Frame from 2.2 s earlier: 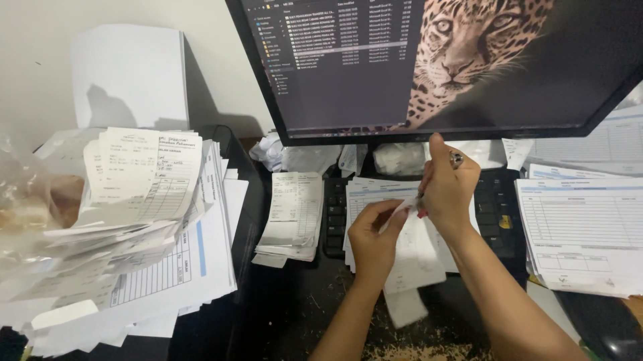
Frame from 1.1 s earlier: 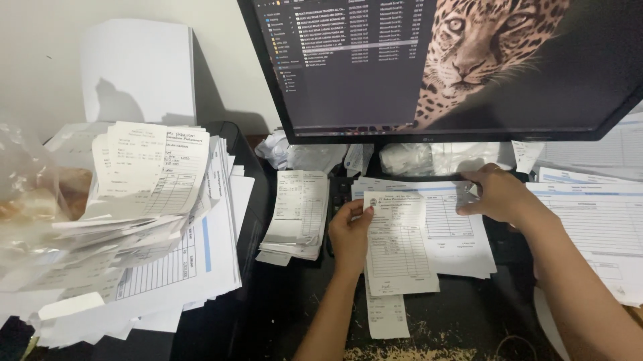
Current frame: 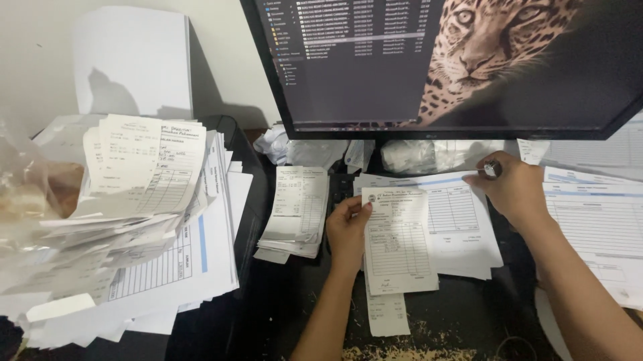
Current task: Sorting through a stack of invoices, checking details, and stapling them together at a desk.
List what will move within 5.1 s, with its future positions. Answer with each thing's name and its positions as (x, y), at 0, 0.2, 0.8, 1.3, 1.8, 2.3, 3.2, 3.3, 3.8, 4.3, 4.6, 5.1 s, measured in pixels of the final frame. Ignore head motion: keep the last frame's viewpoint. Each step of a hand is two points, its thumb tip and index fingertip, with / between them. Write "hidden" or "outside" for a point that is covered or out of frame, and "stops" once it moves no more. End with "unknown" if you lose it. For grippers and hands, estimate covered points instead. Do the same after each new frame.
metal stapler with red ends: (491, 169) (489, 171) (535, 158) (554, 192) (514, 210) (478, 188) (491, 177) (492, 176) (519, 184) (529, 176) (473, 173) (439, 172)
receipt with long narrow slip attached: (398, 244) (399, 242) (395, 250) (372, 300) (372, 320) (367, 326) (368, 327) (368, 327) (358, 304) (363, 302) (378, 305) (389, 300)
invoice form with blue stripe: (448, 221) (448, 221) (435, 186) (448, 204) (428, 246) (424, 261) (423, 261) (423, 260) (419, 239) (424, 238) (428, 238) (421, 238)
left hand: (370, 206)/(369, 200) (368, 204)/(366, 198) (367, 207)/(369, 196) (351, 202)/(362, 198) (362, 210)/(359, 201) (365, 218)/(354, 204) (364, 215)/(362, 211) (362, 214)/(362, 211) (353, 203)/(353, 196) (359, 200)/(361, 195) (375, 203)/(373, 195) (397, 202)/(399, 190)
right hand: (466, 181)/(482, 168) (467, 180)/(479, 167) (505, 150)/(511, 156) (524, 163)/(530, 175) (481, 198)/(491, 203) (462, 201)/(466, 174) (471, 185)/(480, 175) (473, 182)/(482, 176) (489, 180)/(490, 182) (555, 130)/(547, 149) (520, 115)/(481, 150) (476, 121)/(441, 165)

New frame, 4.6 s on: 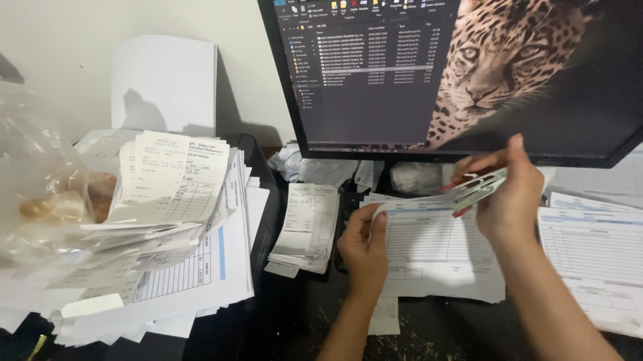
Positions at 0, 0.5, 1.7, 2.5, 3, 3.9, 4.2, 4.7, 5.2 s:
metal stapler with red ends: (478, 190) (445, 188) (440, 199) (429, 218) (463, 226) (488, 203) (533, 190) (631, 205) outside
invoice form with blue stripe: (434, 251) (427, 249) (416, 246) (427, 250) stops
left hand: (383, 216)/(382, 208) (404, 215)/(407, 204) (366, 222)/(344, 192) (434, 228)/(426, 212) (421, 238)/(416, 232) (510, 207)/(484, 234) (553, 195)/(526, 218) (627, 201)/(597, 226) outside
right hand: (522, 136)/(485, 168) (480, 141)/(447, 181) (453, 157)/(456, 176) (442, 235)/(434, 211) (502, 194)/(491, 198) (516, 189)/(497, 190) (558, 185)/(539, 186) outside/(639, 178) outside

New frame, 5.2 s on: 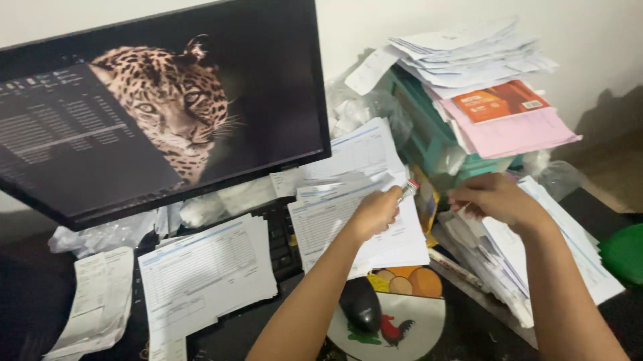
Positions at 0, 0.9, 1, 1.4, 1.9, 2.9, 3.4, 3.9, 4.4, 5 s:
metal stapler with red ends: (405, 192) (451, 194) (454, 195) (445, 191) (447, 194) (445, 196) (443, 199) (435, 199) (427, 192) (419, 198)
translucent plastic drawer with teal handle: (470, 193) (487, 203) (486, 202) (480, 203) (489, 213) stops
left hand: (398, 189)/(396, 213) (441, 189)/(447, 200) (445, 191)/(448, 199) (438, 188)/(439, 202) (439, 189)/(451, 205) (441, 191)/(454, 206) (435, 194)/(454, 212) (427, 191)/(449, 206) (420, 183)/(444, 196) (419, 182)/(439, 190)
right hand: (454, 194)/(454, 202) (511, 206)/(521, 218) (508, 190)/(513, 185) (503, 191)/(491, 183) (527, 197)/(497, 181) (504, 199)/(491, 191) (502, 189)/(483, 176) (488, 216)/(483, 177) (470, 198)/(455, 189) (468, 195)/(455, 174)

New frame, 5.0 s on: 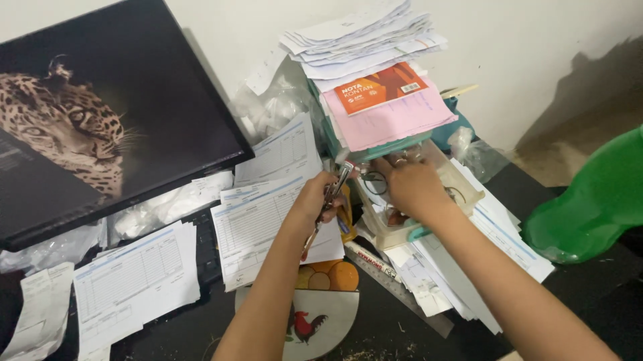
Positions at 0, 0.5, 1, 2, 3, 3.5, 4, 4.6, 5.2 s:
metal stapler with red ends: (334, 193) (340, 178) (343, 176) (347, 175) (339, 174) (338, 175) (335, 172) stops
left hand: (331, 176)/(353, 182) (334, 170)/(354, 174) (337, 167)/(351, 178) (339, 167)/(344, 184) (334, 164)/(339, 180) (335, 163)/(333, 182) (334, 158)/(337, 174) (330, 156)/(330, 171) (332, 159)/(330, 175)
right hand: (389, 183)/(377, 162) (404, 182)/(411, 173) (372, 179)/(383, 165) (391, 195)/(395, 191) (375, 189)/(369, 175) (367, 189)/(390, 166) (372, 191)/(358, 165) (371, 174)/(381, 176) (352, 172)/(361, 140)

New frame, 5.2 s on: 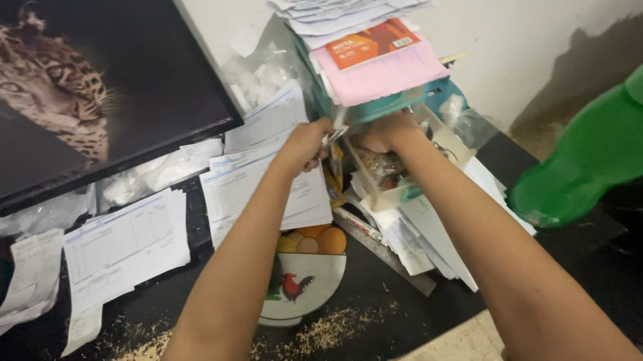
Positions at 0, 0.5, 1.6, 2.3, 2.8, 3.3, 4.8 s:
metal stapler with red ends: (333, 137) (334, 137) (334, 138) (334, 139) (338, 140) (338, 139) (310, 146)
left hand: (329, 125)/(327, 143) (330, 124)/(331, 145) (328, 127)/(329, 144) (329, 128)/(328, 148) (332, 128)/(331, 146) (334, 127)/(331, 148) (300, 140)/(310, 157)
right hand: (350, 141)/(361, 108) (358, 141)/(366, 114) (393, 183)/(392, 140) (402, 153)/(390, 140) (403, 133)/(401, 127) (401, 129)/(408, 126) (420, 202)/(434, 190)

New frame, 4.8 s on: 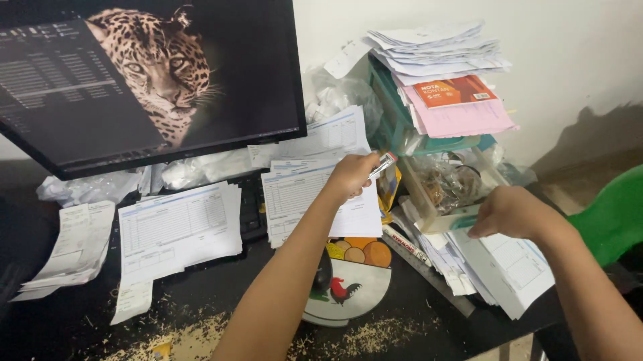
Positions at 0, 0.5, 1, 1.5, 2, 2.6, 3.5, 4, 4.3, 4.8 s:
metal stapler with red ends: (381, 166) (372, 171) (370, 171) (367, 172) (365, 169) (367, 170) (294, 155) (222, 163) (205, 178) (210, 193)
translucent plastic drawer with teal handle: (454, 188) (452, 182) (452, 164) (443, 161) (444, 162) (442, 166) (433, 154) hidden hidden hidden
left hand: (374, 159)/(376, 176) (366, 164)/(368, 180) (364, 166)/(365, 181) (363, 167)/(363, 184) (361, 164)/(363, 179) (363, 165)/(364, 179) (288, 147)/(291, 163) (214, 158)/(215, 174) (200, 176)/(209, 198) (207, 190)/(216, 211)
right hand: (472, 235)/(483, 226) (464, 217)/(474, 214) (453, 182)/(459, 179) (457, 162)/(454, 150) (430, 163)/(427, 155) (459, 191)/(455, 184) (330, 158)/(320, 154) (233, 152)/(223, 144) (211, 169)/(207, 162) (211, 183)/(210, 177)

